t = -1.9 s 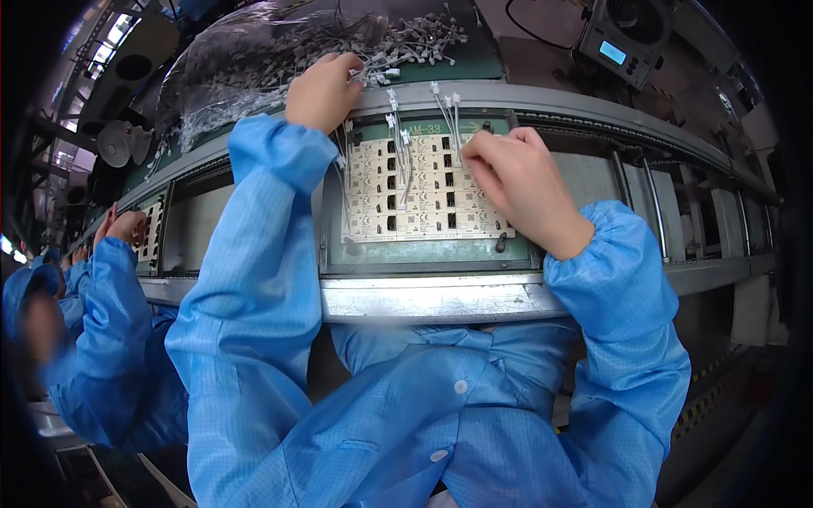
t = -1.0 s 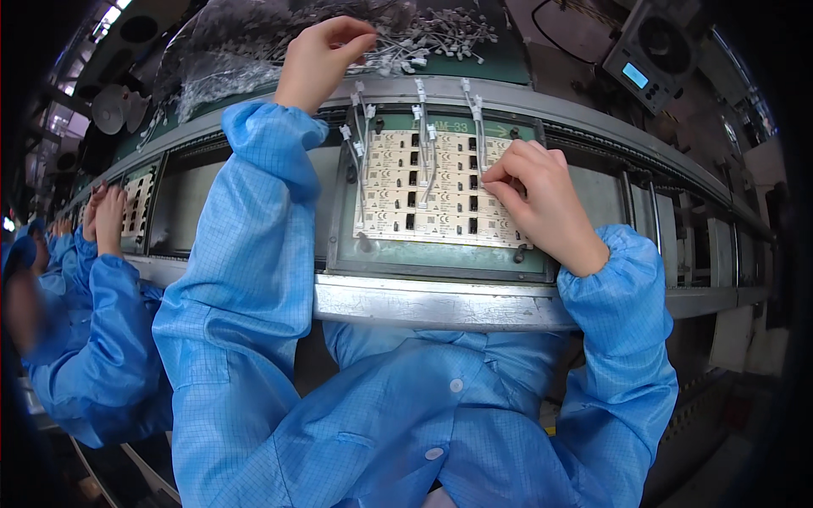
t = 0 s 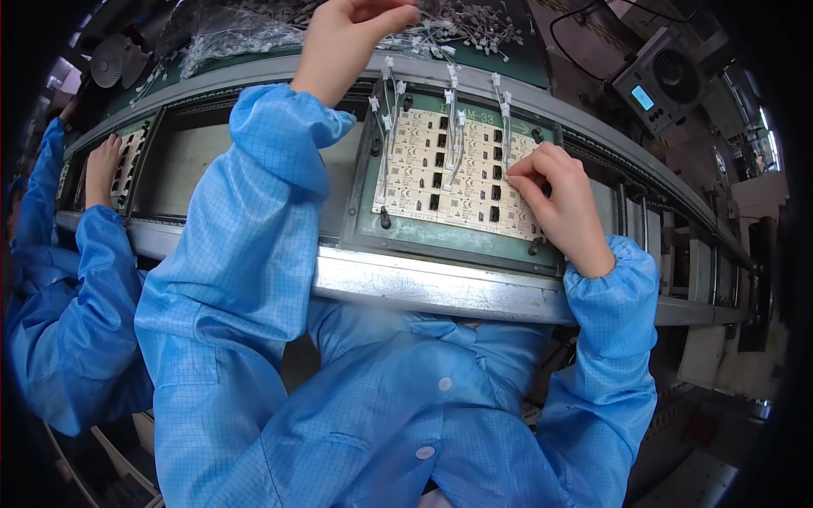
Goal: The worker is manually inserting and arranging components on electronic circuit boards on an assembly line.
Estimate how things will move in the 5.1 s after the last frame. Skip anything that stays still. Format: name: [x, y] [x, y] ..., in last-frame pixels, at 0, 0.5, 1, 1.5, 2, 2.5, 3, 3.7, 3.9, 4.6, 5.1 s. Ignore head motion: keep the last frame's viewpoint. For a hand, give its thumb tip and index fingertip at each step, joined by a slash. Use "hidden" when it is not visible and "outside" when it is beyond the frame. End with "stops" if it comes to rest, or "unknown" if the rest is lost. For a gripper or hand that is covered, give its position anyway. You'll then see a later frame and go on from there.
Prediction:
short gray wire with white connector: [429, 36] [457, 48] [457, 157] [457, 155] [453, 157] [458, 161] [461, 165] [454, 159] stops
short gray wire with white connector: hidden hidden hidden hidden [572, 63] [567, 94] [553, 98] [538, 107] [538, 123] [498, 156] [501, 157]
short gray wire with white connector: hidden hidden hidden hidden hidden hidden hidden hidden [435, 37] [472, 101] [488, 86]
left hand: [406, 13]/[404, 9] [453, 82]/[454, 71] [439, 215]/[448, 205] [428, 208]/[432, 203] [421, 210]/[424, 207] [417, 209]/[427, 205] [418, 226]/[428, 214] [431, 53]/[441, 47] [427, 37]/[433, 31] [449, 66]/[447, 58] [456, 68]/[464, 60]
right hand: [517, 178]/[521, 177] [523, 194]/[518, 182] [504, 56]/[511, 55] [542, 0]/outside [592, 68]/[597, 67] [588, 99]/[592, 95] [575, 108]/[575, 100] [567, 133]/[564, 124] [563, 144]/[562, 131] [510, 203]/[512, 196] [510, 206]/[514, 203]

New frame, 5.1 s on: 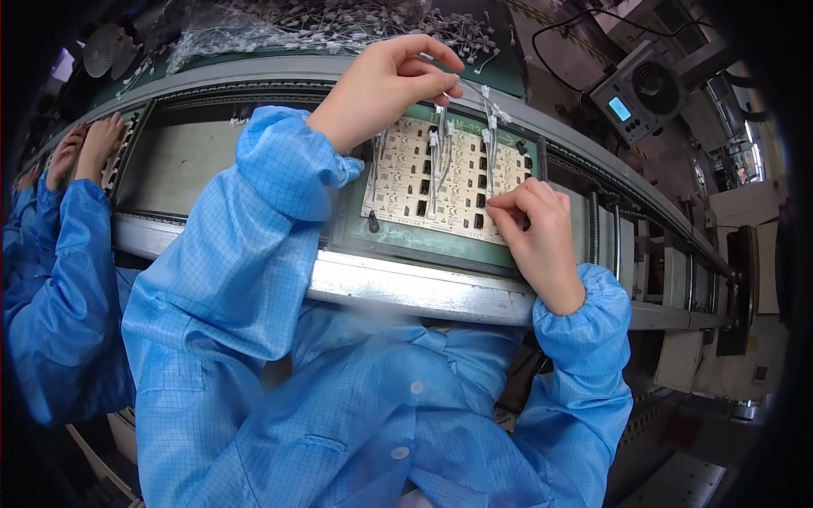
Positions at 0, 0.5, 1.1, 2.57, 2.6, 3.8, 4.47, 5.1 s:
short gray wire with white connector: [481, 99] [517, 120] [531, 197] [499, 187] [502, 189] [506, 198] stops
left hand: [454, 80]/[460, 74] [484, 158]/[491, 150] [476, 229]/[478, 223] [480, 139]/[477, 118] [481, 139]/[478, 120] [485, 136]/[496, 120] [461, 88]/[445, 79] [446, 105]/[437, 91]
right hand: [495, 211]/[498, 208] [522, 200]/[511, 188] [558, 128]/[549, 119] [518, 118]/[500, 110] [521, 119]/[502, 110] [520, 131]/[516, 125] [523, 128]/[524, 125] [494, 124]/[502, 120]

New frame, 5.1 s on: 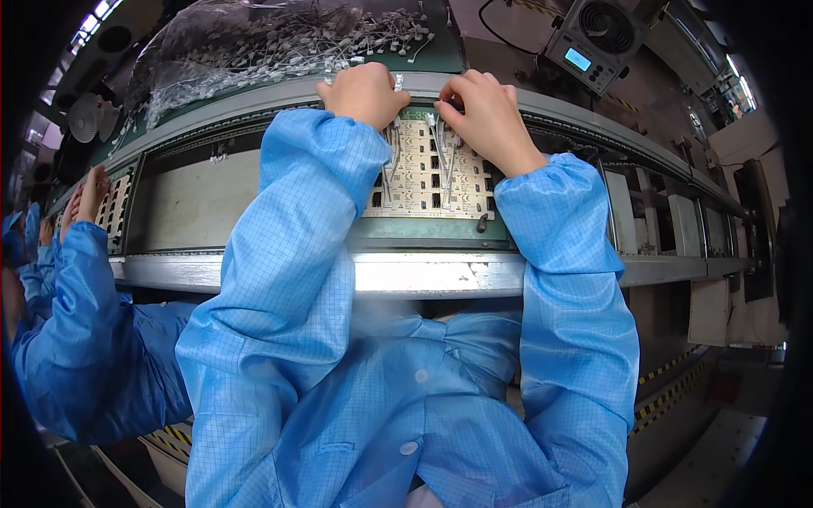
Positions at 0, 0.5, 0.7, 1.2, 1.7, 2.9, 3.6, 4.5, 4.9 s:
left hand: [395, 100]/[385, 89] [413, 111]/[421, 107] [412, 107]/[419, 106] [372, 83]/[379, 80] [349, 92]/[351, 86] [376, 91]/[373, 90] [366, 87]/[367, 84] [339, 107]/[348, 99] [334, 154]/[342, 146]
right hand: [441, 105]/[449, 100] [445, 101]/[444, 95] [445, 104]/[435, 99] [473, 104]/[450, 101] [473, 104]/[450, 99] [385, 102]/[394, 95] [392, 104]/[358, 98] [411, 105]/[410, 101] [418, 167]/[413, 164]

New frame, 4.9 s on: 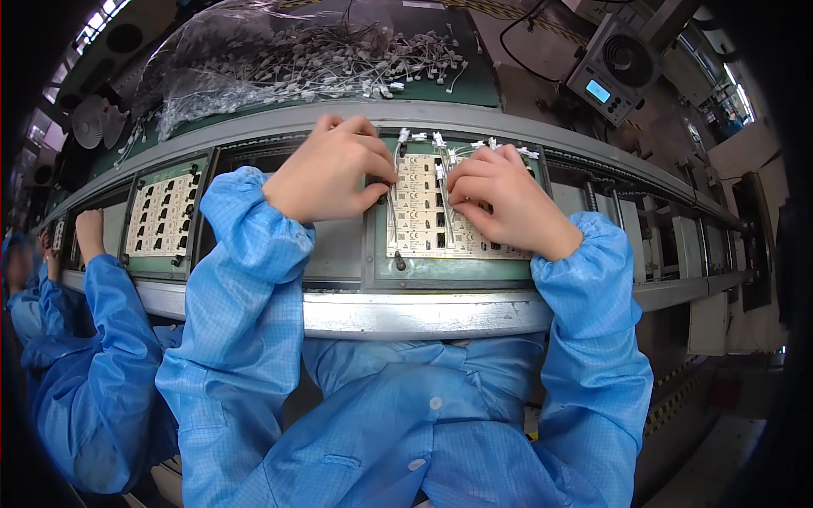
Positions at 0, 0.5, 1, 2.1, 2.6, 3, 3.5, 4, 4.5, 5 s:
green carrier tray with cream circuit board: [461, 207] [461, 207] [461, 207] [435, 207] [508, 201] [647, 216] [686, 219] [700, 224] [709, 227] [709, 227]
green carrier tray with cream circuit board: [163, 216] [163, 216] [163, 216] [163, 216] [193, 208] [175, 215] [281, 208] [405, 210] [425, 209] [425, 209]
left hand: [380, 187]/[388, 178] [366, 150]/[376, 146] [383, 161]/[393, 146] [330, 118]/[324, 98] [149, 173]/[144, 174] [125, 198]/[122, 180] [199, 171]/[197, 166] [300, 167]/[301, 161] [380, 103]/[379, 85] [399, 63]/[400, 58]
right hand: [464, 204]/[460, 201] [485, 235]/[477, 235] [513, 185]/[510, 181] [387, 254]/[382, 237] [447, 246]/[454, 237] [600, 238]/[601, 236] [667, 239]/[667, 236] [687, 233]/[690, 236] [518, 122]/[511, 108] [449, 93]/[449, 90]

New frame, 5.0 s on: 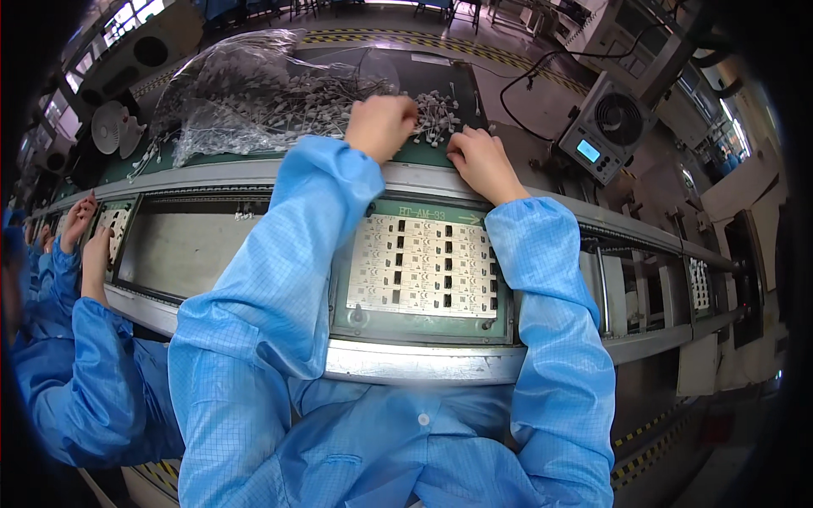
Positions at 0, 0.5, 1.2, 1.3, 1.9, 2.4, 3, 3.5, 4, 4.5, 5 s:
short gray wire with white connector: hidden [403, 143] [369, 178] [365, 181] [368, 182] [365, 183] [365, 189] stops
short gray wire with white connector: [457, 137] [484, 133] [407, 189] [407, 188] [411, 190] [410, 190] [413, 193] stops
left hand: [409, 120]/[411, 115] [361, 132]/[370, 128] [364, 215]/[364, 209] [366, 218]/[366, 213] [360, 220]/[361, 216] [361, 221]/[361, 216] [357, 227]/[361, 224] [354, 232]/[361, 228] [351, 162]/[355, 151] [367, 145]/[371, 141] [345, 141]/[354, 135]
right hand: [454, 154]/[454, 151] [496, 141]/[486, 136] [427, 221]/[429, 216] [426, 222]/[430, 218] [424, 225]/[430, 223] [427, 226]/[429, 222] [426, 226]/[431, 223] [427, 224]/[429, 223] [423, 228]/[422, 224] stops

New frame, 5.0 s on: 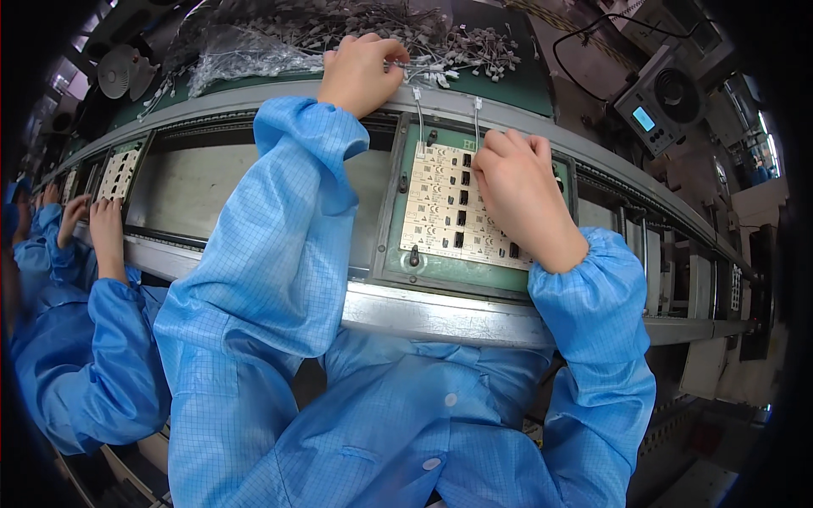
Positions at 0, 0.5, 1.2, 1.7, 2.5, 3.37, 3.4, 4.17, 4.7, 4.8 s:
short gray wire with white connector: hidden hidden [475, 53] [427, 91] [421, 132] [423, 133] [422, 134] [422, 135] hidden hidden
short gray wire with white connector: hidden hidden hidden [510, 45] [543, 77] [539, 120] [539, 120] [532, 119] [561, 95] [562, 100]
left hand: [392, 67]/[402, 62] [461, 69]/[465, 57] [472, 48]/[475, 43] [387, 113]/[398, 94] [420, 180]/[423, 177] [401, 178]/[405, 175] [401, 178]/[404, 175] [404, 180]/[405, 176] [453, 74]/[451, 57] [454, 64]/[451, 50]
right hand: [484, 172]/[481, 168] [491, 174]/[477, 174] [521, 140]/[511, 138] [508, 65]/[509, 55] [566, 71]/[562, 68] [551, 118]/[553, 112] [552, 118]/[553, 112] [549, 117]/[550, 109] [578, 120]/[573, 112] [575, 122]/[572, 115]

